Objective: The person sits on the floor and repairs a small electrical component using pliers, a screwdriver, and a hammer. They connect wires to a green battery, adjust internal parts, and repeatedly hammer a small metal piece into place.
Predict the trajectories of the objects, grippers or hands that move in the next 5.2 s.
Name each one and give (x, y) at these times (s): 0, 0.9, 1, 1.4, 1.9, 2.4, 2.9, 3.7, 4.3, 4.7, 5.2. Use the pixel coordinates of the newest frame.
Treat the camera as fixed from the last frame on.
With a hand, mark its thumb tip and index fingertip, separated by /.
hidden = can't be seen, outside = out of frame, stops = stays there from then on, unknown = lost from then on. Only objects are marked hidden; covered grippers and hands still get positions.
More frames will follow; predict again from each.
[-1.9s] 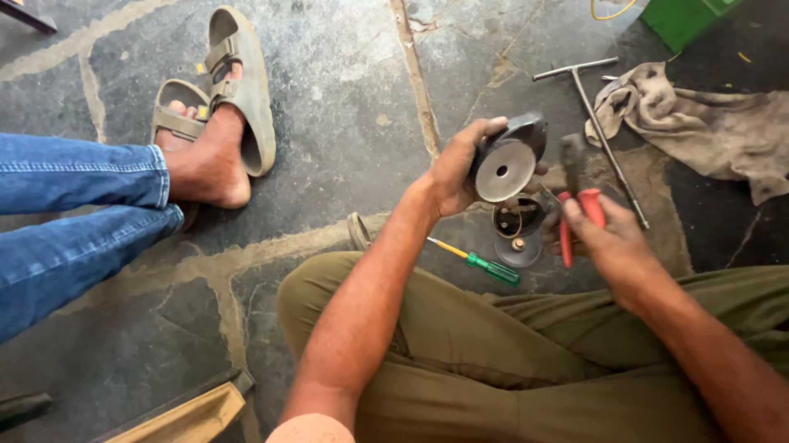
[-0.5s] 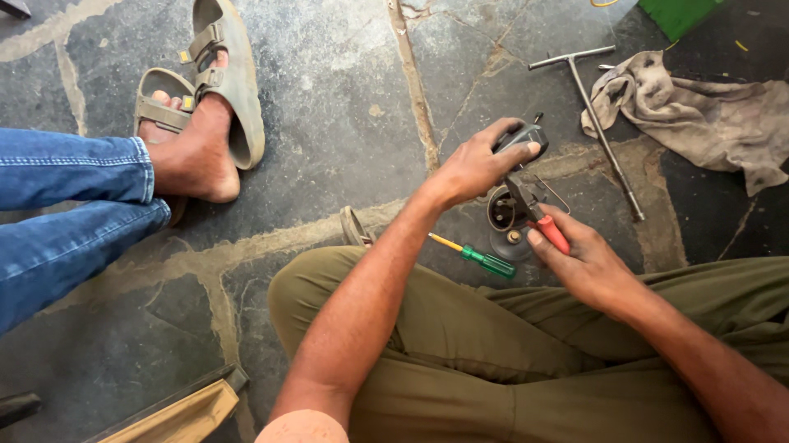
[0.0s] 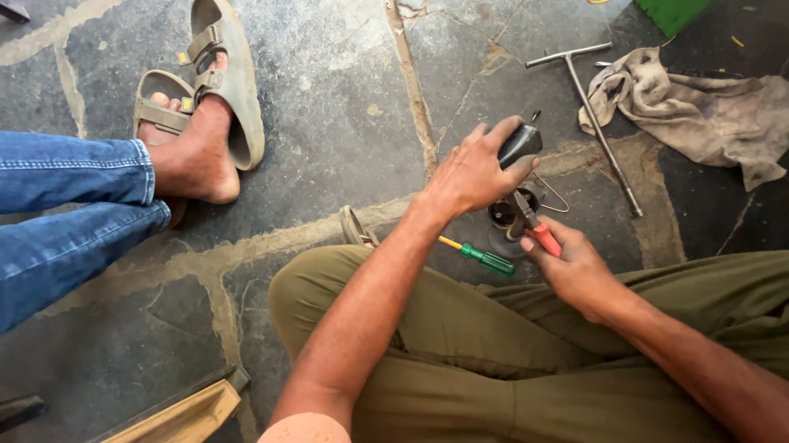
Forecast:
black horn shell with silver disc: (517, 145) (476, 125) (481, 129) (501, 138) (518, 140) (521, 135) (519, 138) (513, 126) (496, 136) stops
red-handled pliers: (533, 221) (576, 189) (574, 189) (572, 184) (533, 210) (536, 210) (534, 217) (532, 209) (597, 177) (586, 185) (577, 190)
left hand: (533, 165)/(515, 118) (446, 79)/(512, 95) (457, 80)/(525, 98) (492, 100)/(518, 118) (523, 124)/(526, 117) (527, 130)/(519, 114) (534, 142)/(516, 115) (536, 137)/(513, 95) (470, 81)/(545, 99) stops
right hand: (522, 241)/(516, 235) (578, 188)/(559, 193) (575, 190)/(557, 190) (562, 192)/(552, 182) (526, 226)/(515, 206) (529, 227)/(521, 201) (527, 231)/(516, 219) (527, 229)/(518, 220) (595, 170)/(575, 178) (583, 175)/(560, 181) (581, 176)/(554, 187)

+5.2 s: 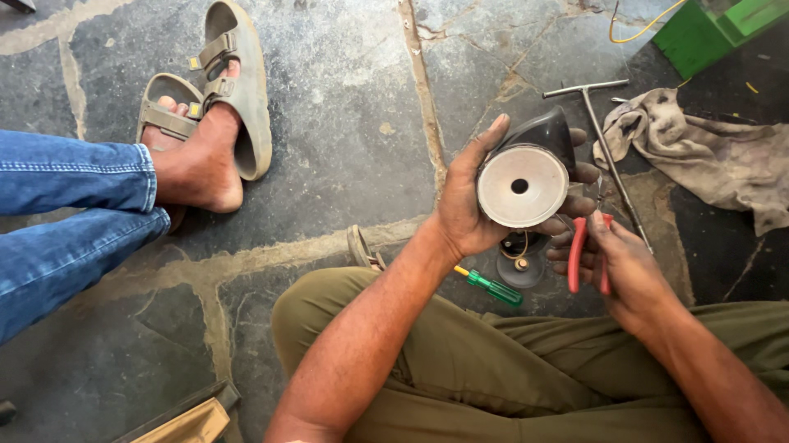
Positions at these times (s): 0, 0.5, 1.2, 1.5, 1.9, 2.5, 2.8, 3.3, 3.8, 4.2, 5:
black horn shell with silver disc: (525, 175) (540, 171) (497, 144) (480, 155) (489, 187) (487, 217) (493, 230) (496, 205) stops
red-handled pliers: (592, 225) (593, 224) (584, 228) (577, 235) (592, 237) stops
round black horn housing with contacts: (518, 242) (518, 242) (518, 242) (518, 242) (530, 243) (560, 220) (577, 207) (608, 180) (601, 189) (586, 195) (546, 166)
left hand: (499, 114)/(579, 140) (502, 122)/(570, 130) (454, 113)/(506, 112) (448, 121)/(482, 128) (484, 152)/(487, 179) (486, 186)/(468, 177) (527, 149)/(517, 146) (574, 161)/(598, 167) (576, 195)/(586, 177) (572, 200)/(582, 181) (538, 165)/(547, 157)
right hand: (599, 213)/(569, 221) (573, 231)/(594, 201) (590, 244)/(605, 215) (562, 245)/(577, 210) (558, 244)/(569, 211) (574, 241)/(568, 210) (595, 211)/(594, 195) (630, 203)/(608, 190) (621, 206)/(605, 187) (603, 212)/(593, 192) (632, 150)/(671, 119)

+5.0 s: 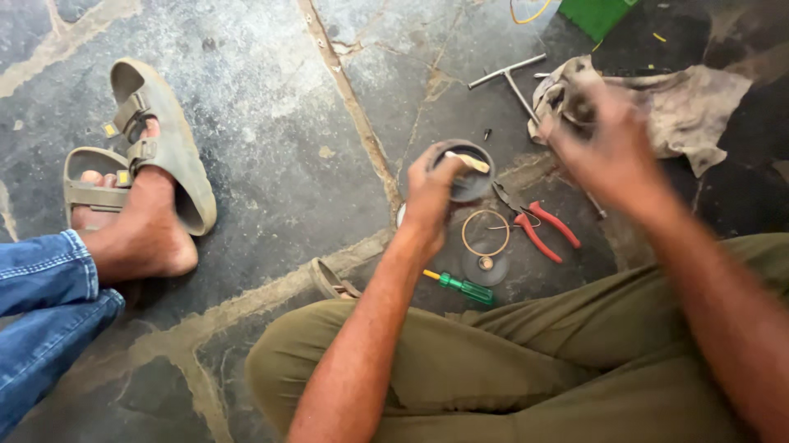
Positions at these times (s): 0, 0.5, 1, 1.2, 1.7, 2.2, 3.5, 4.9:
round black horn housing with contacts: (462, 171) (444, 138) (428, 155) (440, 169) (466, 172) (480, 180) (455, 178) (483, 190)
green battery: (597, 12) outside (564, 62) (545, 120) (564, 118) stops
yellow wire: (526, 20) (526, 20) (526, 20) (526, 20) (526, 20) (515, 155) (516, 172) (554, 162)
yellow wire: hidden hidden (650, 205) (650, 205) (650, 205) (650, 205) (597, 214) (558, 194)
left hand: (461, 164)/(470, 153) (418, 126)/(427, 95) (392, 110)/(431, 127) (411, 122)/(450, 142) (453, 144)/(461, 130) (471, 152)/(483, 142) (455, 139)/(464, 138) (491, 164)/(492, 161)
right hand: (550, 126)/(579, 87) outside (575, 117)/outside (564, 172)/(576, 60) (495, 190)/(495, 142) (537, 176)/(511, 146) (616, 268)/(562, 231) (530, 220)/(529, 202)

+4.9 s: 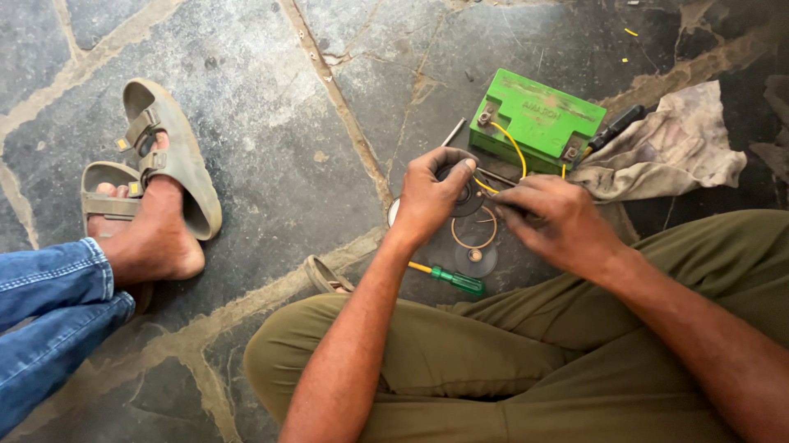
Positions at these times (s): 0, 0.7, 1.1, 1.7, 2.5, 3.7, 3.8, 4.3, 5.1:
round black horn housing with contacts: (462, 191) (361, 150) (267, 161) (414, 174) (434, 194) (398, 163) (395, 160) (390, 174) (391, 179)
green-handled screwdriver: (444, 274) (444, 274) (444, 274) (444, 274) (444, 274) (406, 273) (408, 272) (435, 191) (407, 227)
yellow wire: (520, 158) (431, 169) (425, 149) stops
yellow wire: (524, 187) (565, 193) (566, 198) (576, 172) (574, 175) (527, 217) stops
left hand: (468, 165)/(471, 163) (391, 135)/(355, 126) (301, 138)/(259, 144) (383, 145)/(429, 131) (409, 150)/(454, 162) (351, 131)/(394, 135) (358, 134)/(402, 132) (339, 149)/(378, 141) (340, 168)/(370, 164)
right hand: (504, 214)/(502, 197) (507, 247)/(501, 227) (519, 265)/(523, 247) (513, 234)/(532, 189) (512, 237)/(541, 220) (447, 286)/(439, 269) (449, 286)/(432, 267) (471, 225)/(460, 178) (453, 264)/(417, 223)

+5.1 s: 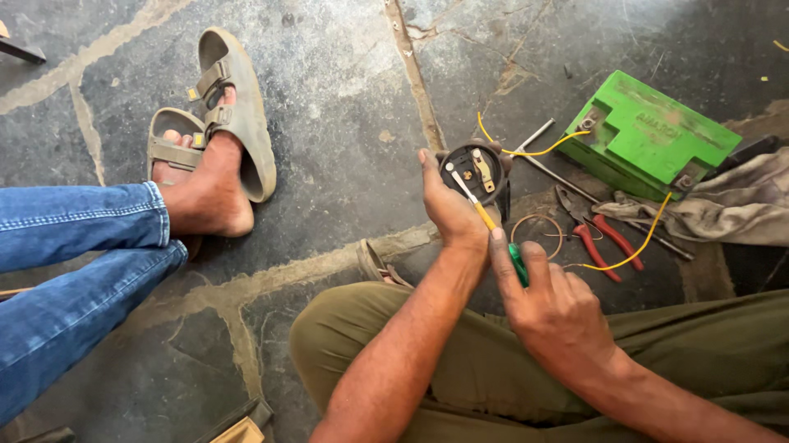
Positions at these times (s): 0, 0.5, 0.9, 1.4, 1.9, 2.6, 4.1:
round black horn housing with contacts: (472, 174) (471, 178) (468, 174) (473, 174) (472, 175) (486, 170) (557, 223)
green-handled screwdriver: (503, 240) (508, 247) (501, 242) (486, 250) (487, 253) (469, 255) (622, 192)
left hand: (420, 153)/(453, 154) (428, 157)/(452, 159) (424, 154)/(447, 156) (423, 152)/(448, 152) (426, 153)/(448, 152) (442, 151)/(468, 150) (515, 166)/(571, 194)
right hand: (529, 280)/(500, 229) (528, 296)/(498, 238) (521, 286)/(497, 233) (522, 286)/(497, 236) (523, 291)/(498, 235) (531, 278)/(506, 228) (578, 207)/(576, 195)

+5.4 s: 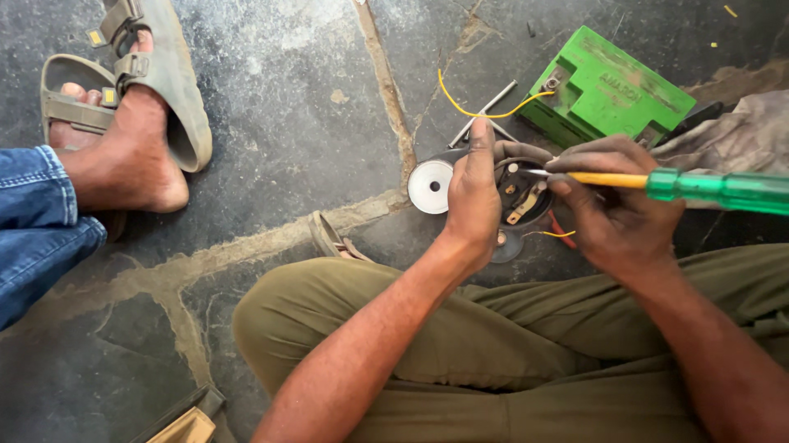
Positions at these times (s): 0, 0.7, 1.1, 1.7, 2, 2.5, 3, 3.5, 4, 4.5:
round black horn housing with contacts: (521, 193) (522, 195) (523, 194) (520, 194) (522, 192) (523, 194) (534, 160) (522, 162) (521, 165) (513, 169)
green-handled screwdriver: (660, 185) (643, 220) (635, 236) (618, 245) (627, 243) (652, 223) (667, 262) (677, 273) (629, 277) (614, 277)
left hand: (473, 123)/(541, 160) (478, 126)/(544, 160) (477, 126)/(546, 161) (477, 128)/(543, 160) (478, 128)/(547, 160) (480, 128)/(546, 160) (567, 174)/(515, 96) (572, 180)/(515, 88) (559, 168)/(520, 113) (480, 114)/(529, 129)
right hand: (555, 174)/(563, 162) (541, 189)/(548, 177) (534, 196)/(543, 183) (530, 204)/(532, 188) (536, 199)/(540, 187) (542, 194)/(551, 181) (602, 194)/(595, 166) (596, 198)/(603, 179) (569, 196)/(578, 179) (551, 204)/(566, 183)

